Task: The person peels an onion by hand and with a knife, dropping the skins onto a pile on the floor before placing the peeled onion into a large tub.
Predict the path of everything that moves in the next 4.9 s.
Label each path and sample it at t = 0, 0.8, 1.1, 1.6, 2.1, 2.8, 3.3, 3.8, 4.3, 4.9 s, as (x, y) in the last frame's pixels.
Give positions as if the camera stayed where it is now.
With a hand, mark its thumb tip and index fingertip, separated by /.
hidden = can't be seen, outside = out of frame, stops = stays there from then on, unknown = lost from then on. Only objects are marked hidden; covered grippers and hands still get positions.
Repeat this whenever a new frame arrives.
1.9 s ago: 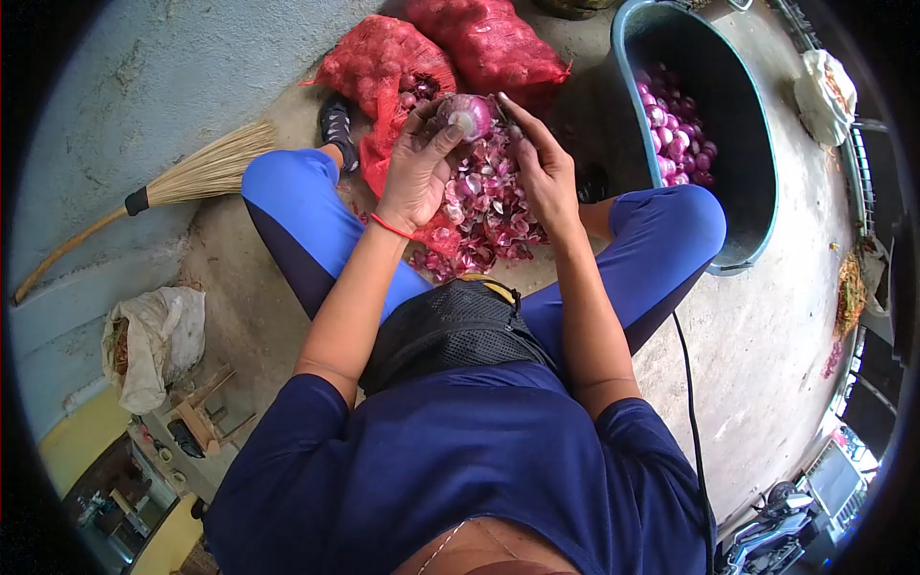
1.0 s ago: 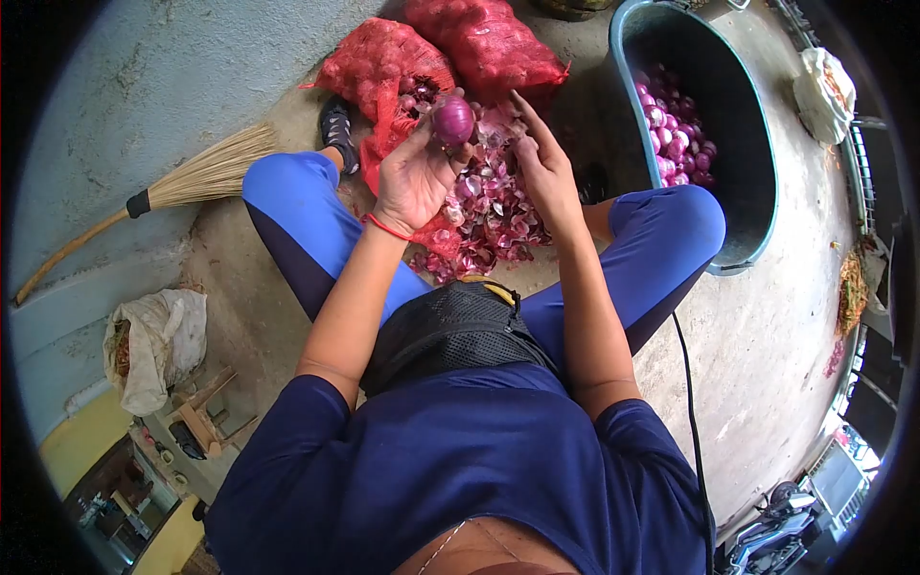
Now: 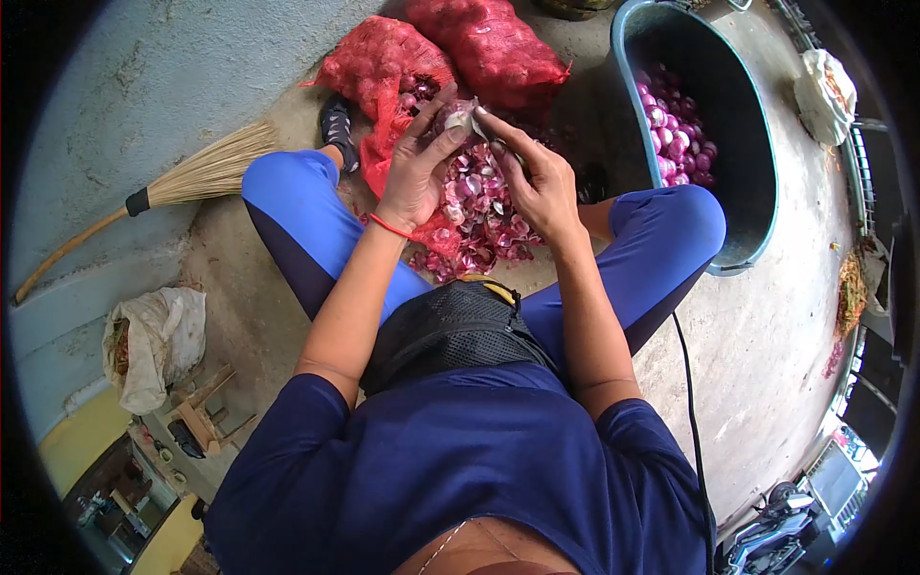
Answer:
small knife with yellow-green handle: (496, 145) (495, 143) (494, 142) (509, 121) (497, 132) (488, 130) (493, 142) stops
left hand: (457, 131)/(449, 88) (449, 124)/(449, 94) (449, 125)/(454, 93) (426, 117)/(442, 93) (437, 120)/(451, 93) (414, 114)/(437, 95) (435, 112)/(439, 97) stops
right hand: (499, 153)/(487, 112) (492, 155)/(486, 108) (496, 150)/(483, 112) (511, 134)/(513, 108) (499, 135)/(487, 101) (496, 133)/(488, 103) (490, 155)/(487, 103) (495, 146)/(483, 108) (491, 149)/(479, 112) (488, 154)/(479, 112)

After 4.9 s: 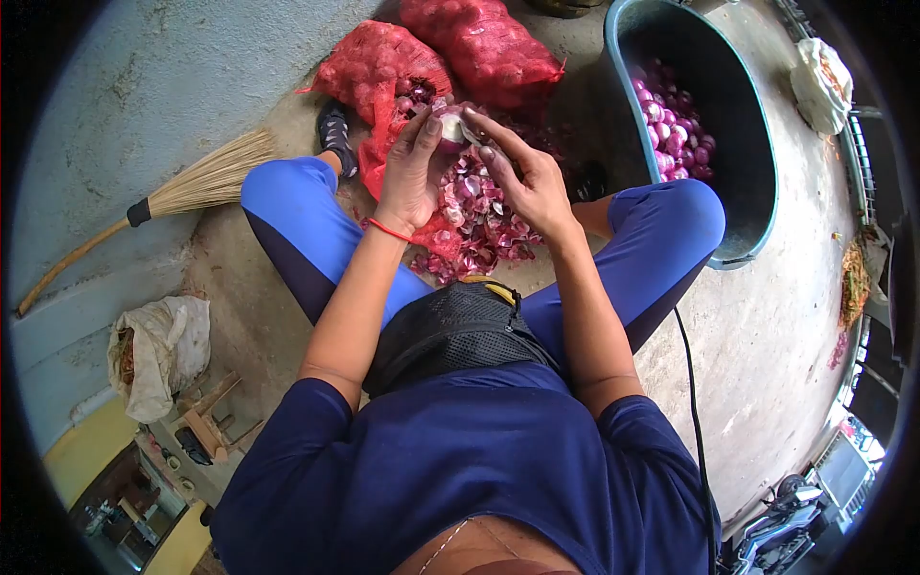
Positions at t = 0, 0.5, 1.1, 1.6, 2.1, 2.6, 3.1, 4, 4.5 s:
small knife with yellow-green handle: (484, 144) (485, 144) (512, 156) (500, 139) (510, 128) (506, 129) (491, 145) (502, 135) (504, 131)
left hand: (435, 119)/(447, 100) (437, 121)/(447, 101) (444, 125)/(459, 109) (435, 122)/(452, 105) (421, 116)/(456, 104) (473, 144)/(454, 103) (475, 149)/(450, 98) (477, 155)/(454, 97) (468, 145)/(448, 96)
right hand: (485, 156)/(474, 115) (488, 155)/(477, 118) (513, 134)/(494, 109) (496, 139)/(496, 96) (510, 126)/(506, 103) (510, 132)/(506, 105) (488, 156)/(477, 116) (501, 139)/(494, 111) (502, 141)/(503, 107)

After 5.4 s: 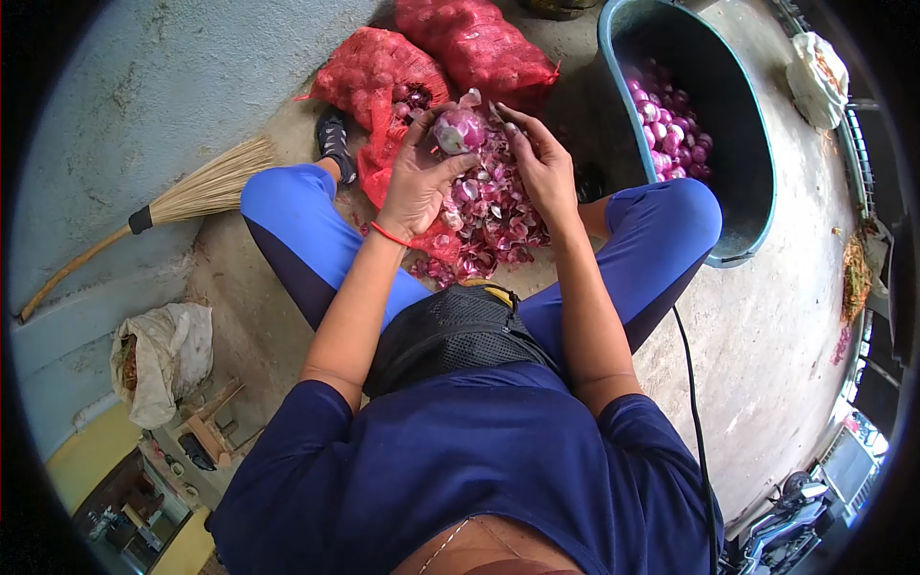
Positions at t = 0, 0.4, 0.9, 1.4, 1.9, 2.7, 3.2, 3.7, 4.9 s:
red onion: (459, 131) (444, 145) (439, 159) (461, 136) (456, 127) (456, 127) (464, 130) (463, 133) (447, 133)
small knife with yellow-green handle: (507, 126) (525, 139) (511, 149) (513, 127) (491, 146) (490, 145) (497, 136) (513, 128) (492, 152)
left hand: (471, 161)/(452, 101) (439, 137)/(451, 114) (414, 131)/(473, 121) (429, 129)/(459, 109) (447, 135)/(449, 105) (450, 137)/(451, 105) (453, 140)/(456, 107) (440, 137)/(455, 101) (450, 143)/(443, 99)
right hand: (511, 131)/(505, 111) (502, 140)/(503, 137) (485, 154)/(491, 130) (517, 125)/(511, 100) (488, 153)/(485, 106) (490, 154)/(481, 113) (503, 135)/(483, 122) (513, 127)/(507, 109) (491, 163)/(480, 127)

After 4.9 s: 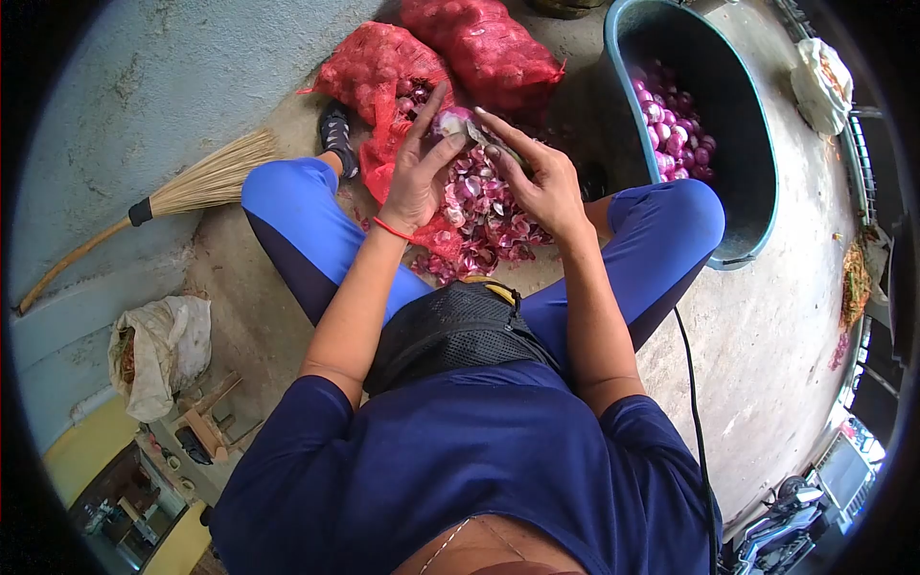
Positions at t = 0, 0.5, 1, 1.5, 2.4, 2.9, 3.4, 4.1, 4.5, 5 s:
red onion: (453, 128) (459, 127) (460, 128) (460, 121) (437, 133) (432, 143) (434, 145) (437, 158) (441, 162) (441, 167)
small knife with yellow-green handle: (497, 148) (508, 136) (495, 143) (498, 147) (495, 147) (461, 169) (457, 168) (473, 164) (464, 160) (478, 170)
left hand: (456, 138)/(449, 94) (454, 135)/(457, 105) (456, 135)/(458, 106) (456, 138)/(447, 92) (417, 138)/(426, 96) (397, 117)/(445, 122) (395, 123)/(439, 124) (415, 130)/(445, 139) (423, 128)/(450, 137) (429, 127)/(455, 138)
right hand: (496, 159)/(486, 123) (503, 143)/(498, 103) (497, 147)/(485, 114) (496, 149)/(493, 108) (490, 154)/(485, 115) (456, 177)/(456, 124) (454, 177)/(449, 129) (465, 172)/(457, 145) (466, 161)/(452, 142) (472, 178)/(458, 152)

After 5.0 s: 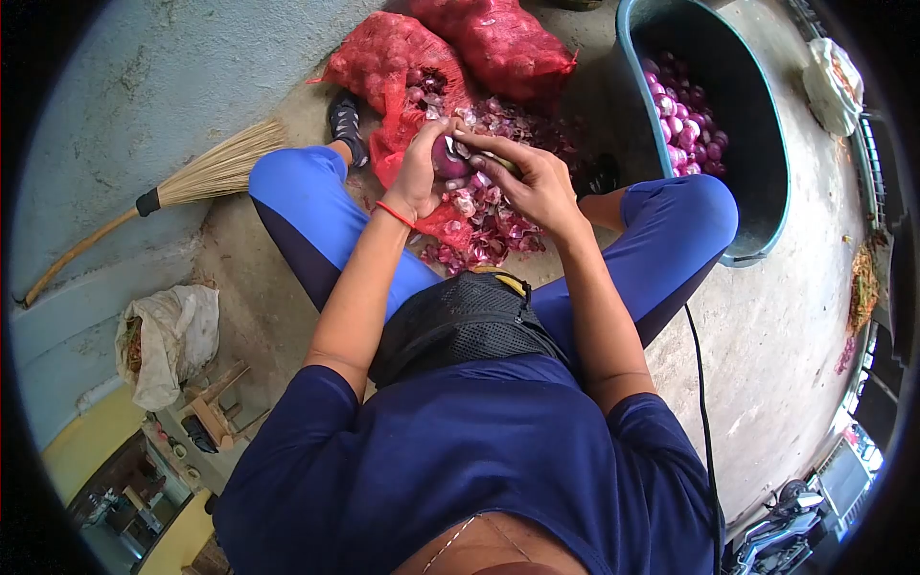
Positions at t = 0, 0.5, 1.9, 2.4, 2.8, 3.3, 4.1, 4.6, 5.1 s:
red onion: (451, 155) (458, 143) (468, 111) (488, 132) (471, 118) (466, 110) (455, 129) (463, 142) (458, 136)
small knife with yellow-green handle: (489, 158) (518, 116) (495, 139) (519, 122) (499, 136) (524, 111) (487, 140) (504, 129) (519, 139)
left hand: (439, 115)/(465, 126) (436, 115)/(472, 122) (476, 137)/(462, 84) (495, 153)/(482, 101) (485, 144)/(473, 94) (439, 101)/(464, 99) (422, 100)/(465, 108) (431, 106)/(473, 122) (427, 103)/(471, 120)
right hand: (483, 166)/(469, 140) (524, 121)/(526, 96) (495, 151)/(493, 100) (512, 128)/(509, 92) (501, 144)/(494, 101) (528, 116)/(515, 97) (485, 150)/(486, 102) (502, 134)/(496, 107) (481, 147)/(487, 124)

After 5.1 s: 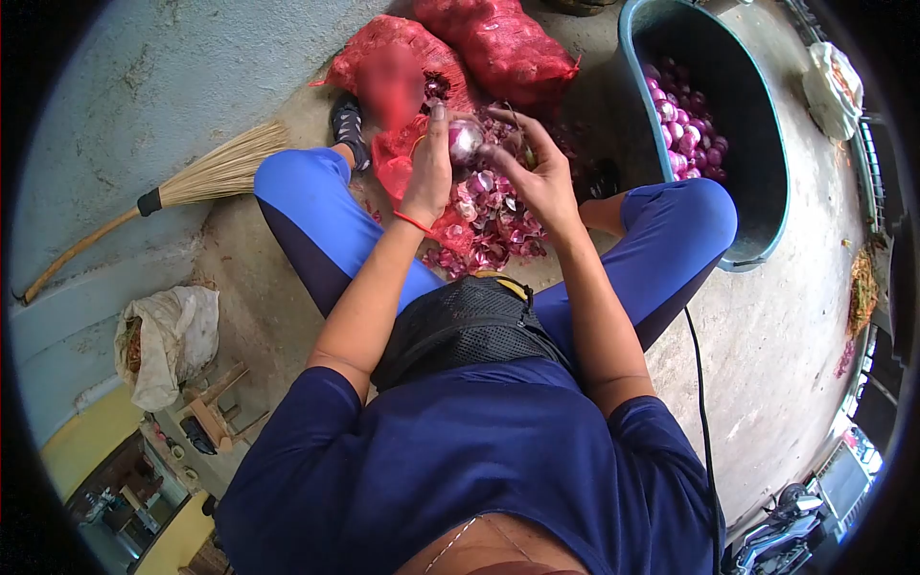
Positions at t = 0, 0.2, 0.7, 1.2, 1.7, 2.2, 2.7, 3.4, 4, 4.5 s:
red onion: (463, 141) (471, 147) (450, 126) (473, 140) (478, 146) (467, 137) (466, 137) (473, 139) (634, 118) hidden
small knife with yellow-green handle: (523, 144) (530, 142) (538, 143) (527, 147) (532, 150) (553, 148) (530, 152) (556, 146) (607, 175) (589, 138)
left hand: (433, 107)/(475, 125) (442, 112)/(483, 131) (420, 109)/(452, 113) (454, 113)/(479, 112) (462, 118)/(488, 123) (435, 110)/(480, 119) (444, 116)/(486, 127) (451, 113)/(490, 127) (522, 117)/(520, 120) (422, 110)/(412, 95)
right hand: (486, 152)/(492, 129) (497, 138)/(497, 126) (507, 141)/(503, 129) (487, 144)/(487, 122) (499, 137)/(497, 128) (531, 141)/(518, 133) (491, 148)/(493, 128) (533, 136)/(519, 127) (633, 119)/(626, 122) (594, 105)/(590, 110)

